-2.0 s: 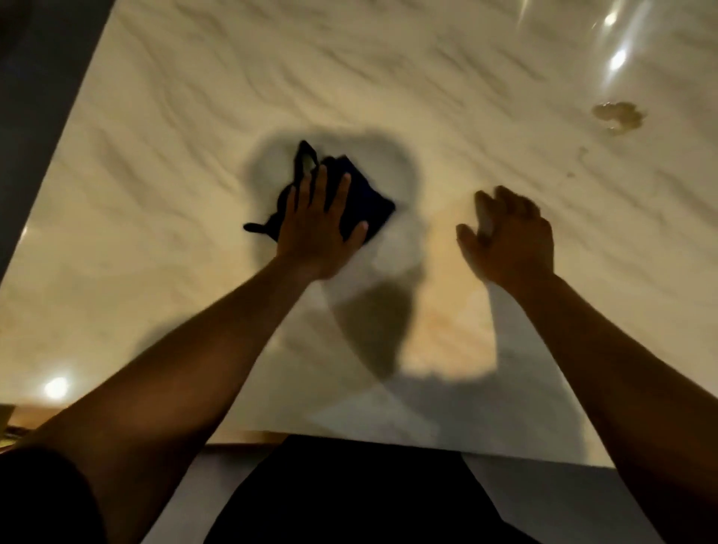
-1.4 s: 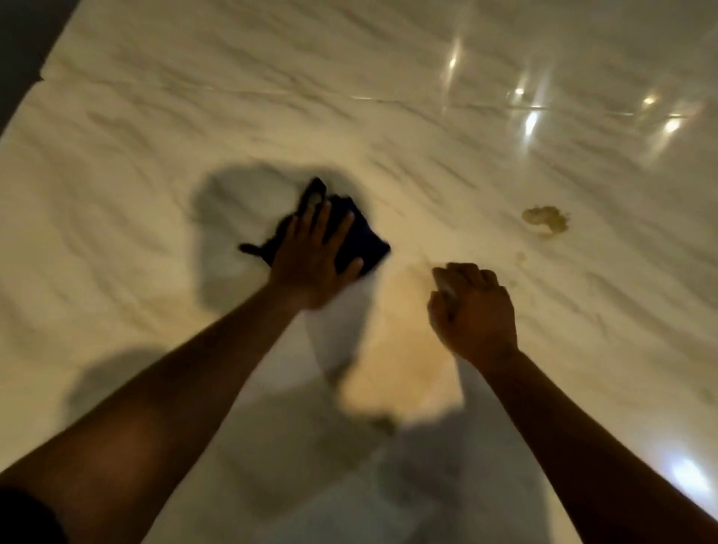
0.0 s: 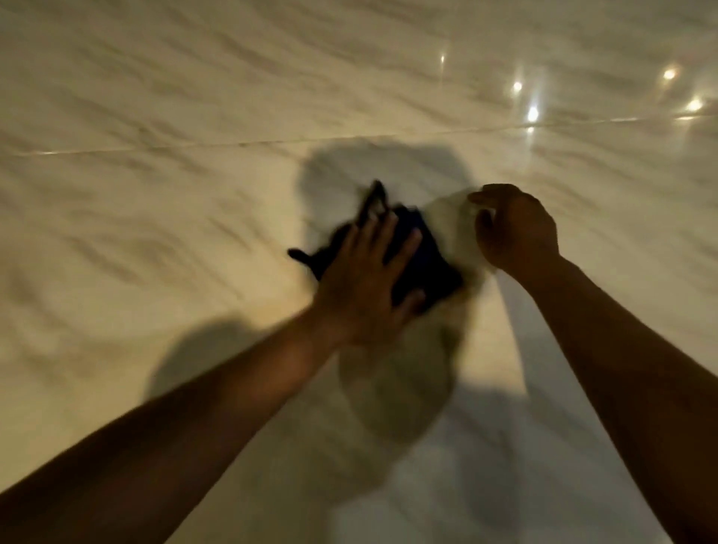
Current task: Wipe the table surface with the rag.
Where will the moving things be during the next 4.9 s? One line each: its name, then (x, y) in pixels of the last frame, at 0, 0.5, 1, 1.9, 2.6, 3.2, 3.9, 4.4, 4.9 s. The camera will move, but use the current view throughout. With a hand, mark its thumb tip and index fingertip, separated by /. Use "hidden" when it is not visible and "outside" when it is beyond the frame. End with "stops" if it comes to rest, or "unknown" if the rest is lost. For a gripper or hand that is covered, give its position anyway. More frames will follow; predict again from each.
dark blue rag: (384, 261) (403, 210) (395, 252) (328, 537) outside outside outside outside (570, 538)
left hand: (421, 286)/(413, 231) (445, 228)/(426, 181) (435, 280)/(419, 226) outside/(368, 493) outside outside outside outside outside/(579, 483)
right hand: (485, 211)/(472, 195) (551, 311)/(543, 275) (521, 386)/(507, 347) (457, 489)/(435, 435) outside/(388, 500) outside outside/(511, 523) (610, 495)/(584, 442) (685, 438)/(664, 387)

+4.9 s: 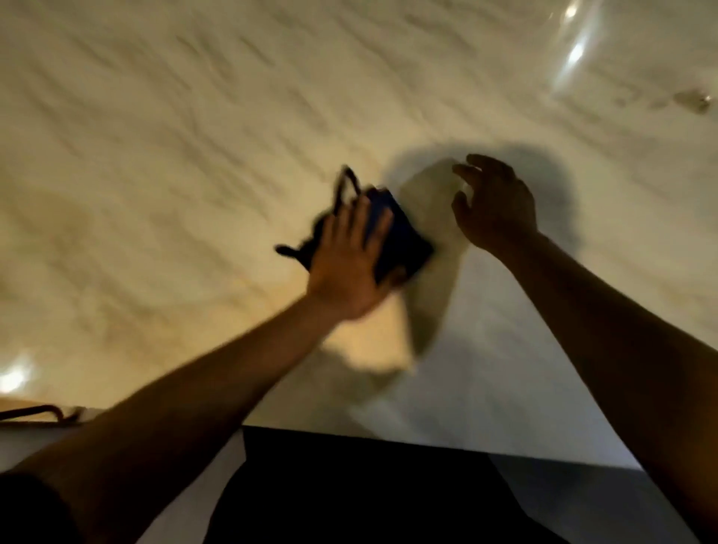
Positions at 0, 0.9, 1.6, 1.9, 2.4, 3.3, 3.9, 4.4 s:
dark blue rag: (363, 239) (384, 182) (396, 61) (434, 55) (451, 93) (609, 91) (507, 187) (528, 242)
left hand: (399, 266)/(381, 213) (407, 213)/(411, 165) (425, 79)/(414, 39) (466, 69)/(453, 32) (394, 61)/(398, 40) (443, 133)/(441, 109) (385, 193)/(402, 172) (346, 247)/(366, 225)
right hand: (458, 193)/(459, 164) (484, 132)/(488, 110) (491, 88)/(499, 62) (497, 80)/(495, 61) (417, 90)/(431, 58) (577, 72)/(618, 57) (474, 177)/(504, 145) (497, 225)/(527, 196)

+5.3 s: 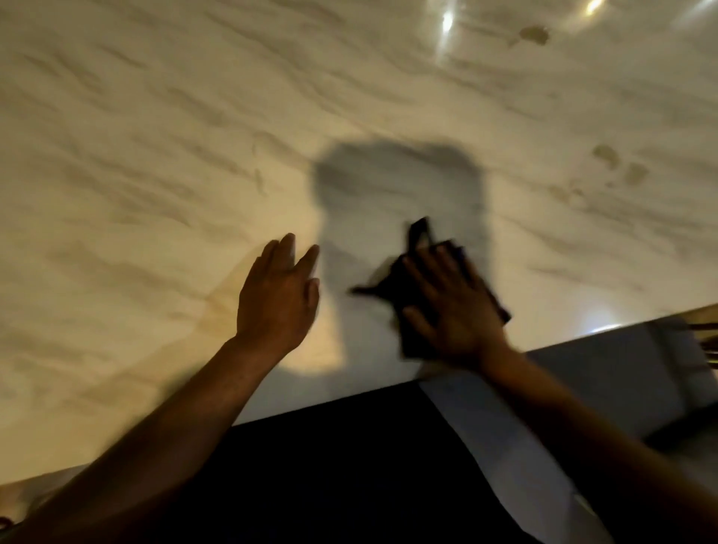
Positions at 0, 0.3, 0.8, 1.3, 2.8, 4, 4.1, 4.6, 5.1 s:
dark blue rag: (442, 299) (453, 246) (587, 139) (633, 152) (694, 226) outside outside (701, 78) (577, 93)
left hand: (311, 281)/(309, 248) (370, 247)/(377, 216) (476, 187)/(469, 160) (541, 161)/(530, 136) (638, 191)/(627, 173) (696, 157)/(693, 131) (700, 149)/(698, 121) (634, 112)/(623, 88) (505, 81)/(492, 55)
right hand: (408, 301)/(412, 260) (422, 241)/(434, 205) (559, 132)/(567, 104) (604, 151)/(601, 123) (657, 221)/(669, 184) outside outside (677, 69)/(688, 45) (555, 99)/(548, 69)

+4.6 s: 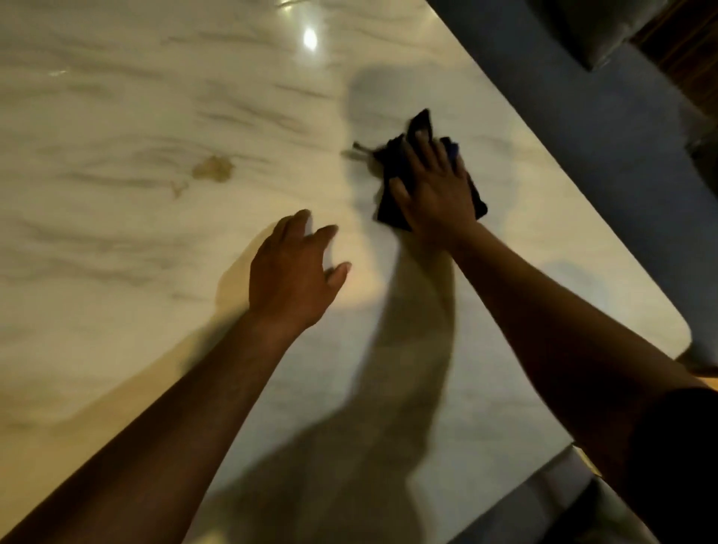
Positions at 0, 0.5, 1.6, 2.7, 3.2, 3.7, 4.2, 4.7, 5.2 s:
dark blue rag: (427, 182) (277, 244) (153, 280) (169, 445) (156, 346) (138, 142) (250, 67) (279, 104) (154, 296)
left hand: (345, 261)/(330, 224) (168, 259)/(144, 224) (37, 271)/(44, 224) (15, 429)/(30, 381) (46, 308)/(45, 269) (72, 151)/(69, 140) (195, 90)/(175, 71) (198, 102)/(190, 97) (54, 321)/(53, 288)
right hand: (394, 180)/(406, 143) (245, 263)/(234, 219) (121, 307)/(94, 267) (145, 487)/(97, 454) (131, 383)/(94, 335) (101, 159)/(93, 123) (212, 70)/(210, 39) (241, 106)/(251, 77) (106, 313)/(103, 261)

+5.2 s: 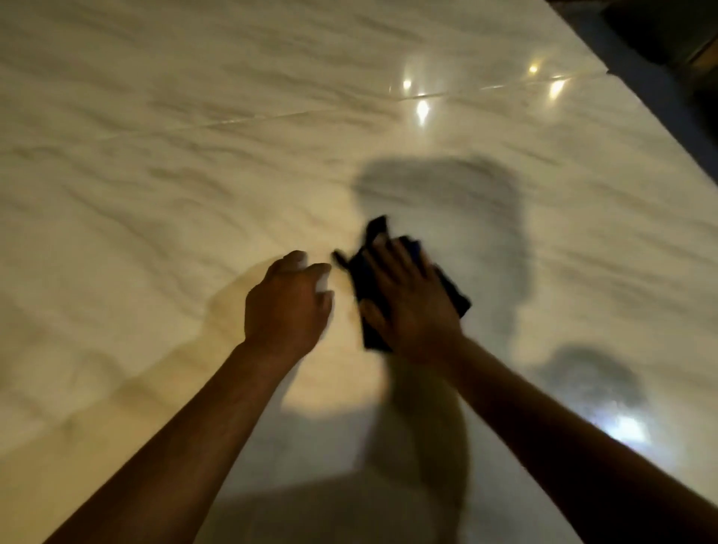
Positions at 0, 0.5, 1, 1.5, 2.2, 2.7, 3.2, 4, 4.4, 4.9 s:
dark blue rag: (404, 294) (322, 494) (346, 529) (213, 536) outside outside outside outside outside outside
left hand: (327, 293)/(326, 266) (254, 457)/(263, 406) (254, 516)/(264, 457) outside/(85, 517) outside outside outside outside outside outside
right hand: (365, 298)/(367, 255) (275, 491)/(284, 420) (295, 516)/(310, 447) (165, 524)/(179, 453) outside outside outside outside outside outside

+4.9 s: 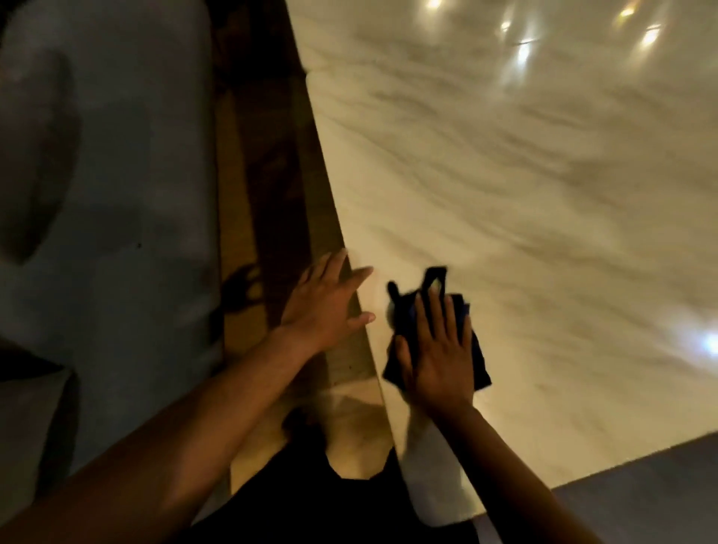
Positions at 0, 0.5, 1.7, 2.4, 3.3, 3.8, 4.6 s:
dark blue rag: (434, 342) (398, 256) outside outside outside outside outside
left hand: (374, 311)/(370, 260) (330, 215)/(339, 178) outside outside outside outside outside
right hand: (406, 335)/(426, 297) (372, 237)/(406, 216) outside outside outside outside outside

